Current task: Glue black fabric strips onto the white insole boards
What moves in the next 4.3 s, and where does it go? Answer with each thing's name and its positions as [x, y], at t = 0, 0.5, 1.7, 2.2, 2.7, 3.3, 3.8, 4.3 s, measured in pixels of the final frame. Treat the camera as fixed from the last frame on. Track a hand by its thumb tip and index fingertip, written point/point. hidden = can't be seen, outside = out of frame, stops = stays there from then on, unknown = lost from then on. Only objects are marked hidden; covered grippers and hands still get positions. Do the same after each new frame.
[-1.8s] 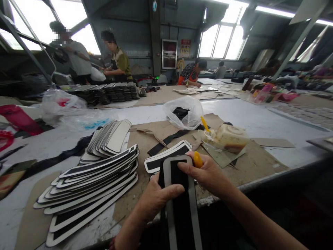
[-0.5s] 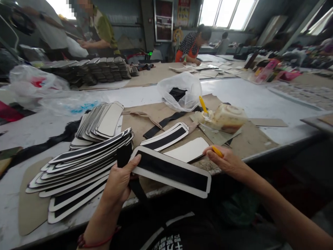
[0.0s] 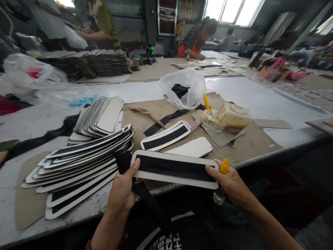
white insole board with black strip: [175, 169] [179, 172] [168, 172] [161, 171] [160, 172] [173, 167] [174, 171] [172, 171]
yellow-handled glue brush: [223, 176] [224, 173] [209, 162] [198, 157] [197, 158] [218, 157] [183, 177] [184, 185]
bunch of black fabric strips: [124, 163] hidden [116, 173] [117, 204] [116, 207] [135, 206] [155, 202] [157, 206]
right hand: [207, 167]/[205, 167] [205, 165]/[205, 164] [193, 157]/[193, 151] [182, 153]/[182, 148] [182, 155]/[182, 150] [203, 153]/[207, 148] [174, 168]/[168, 166] [177, 176]/[171, 177]

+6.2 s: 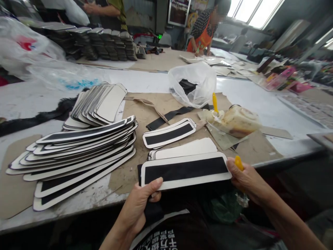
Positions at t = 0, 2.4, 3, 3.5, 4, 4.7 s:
white insole board with black strip: [186, 170] [169, 133] stops
yellow-handled glue brush: [240, 172] [253, 106] [226, 108] [245, 117] [187, 160] [219, 147]
bunch of black fabric strips: [148, 201] hidden hidden [145, 161] [144, 164] [143, 164]
white insole board: [186, 149] hidden hidden [184, 154] [182, 155] [179, 157]
right hand: [225, 160]/[223, 168] [243, 102]/[244, 106] [219, 109]/[220, 110] [239, 112]/[239, 116] [186, 153]/[187, 158] [214, 143]/[216, 147]

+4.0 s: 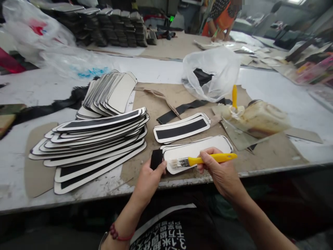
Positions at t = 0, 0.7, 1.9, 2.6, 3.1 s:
yellow-handled glue brush: [203, 160] [241, 149] [190, 175] [234, 183] [197, 145]
bunch of black fabric strips: [156, 159] [155, 159] [161, 181] [196, 202] [152, 159]
black fabric strip: hidden hidden hidden [226, 174] [193, 157]
left hand: [168, 160]/[164, 168] [167, 159]/[163, 166] [174, 183]/[175, 201] [207, 202]/[206, 212] [166, 159]/[160, 162]
right hand: [203, 152]/[202, 157] [236, 143]/[237, 148] [168, 173]/[177, 179] [235, 162]/[231, 168] [186, 151]/[196, 156]

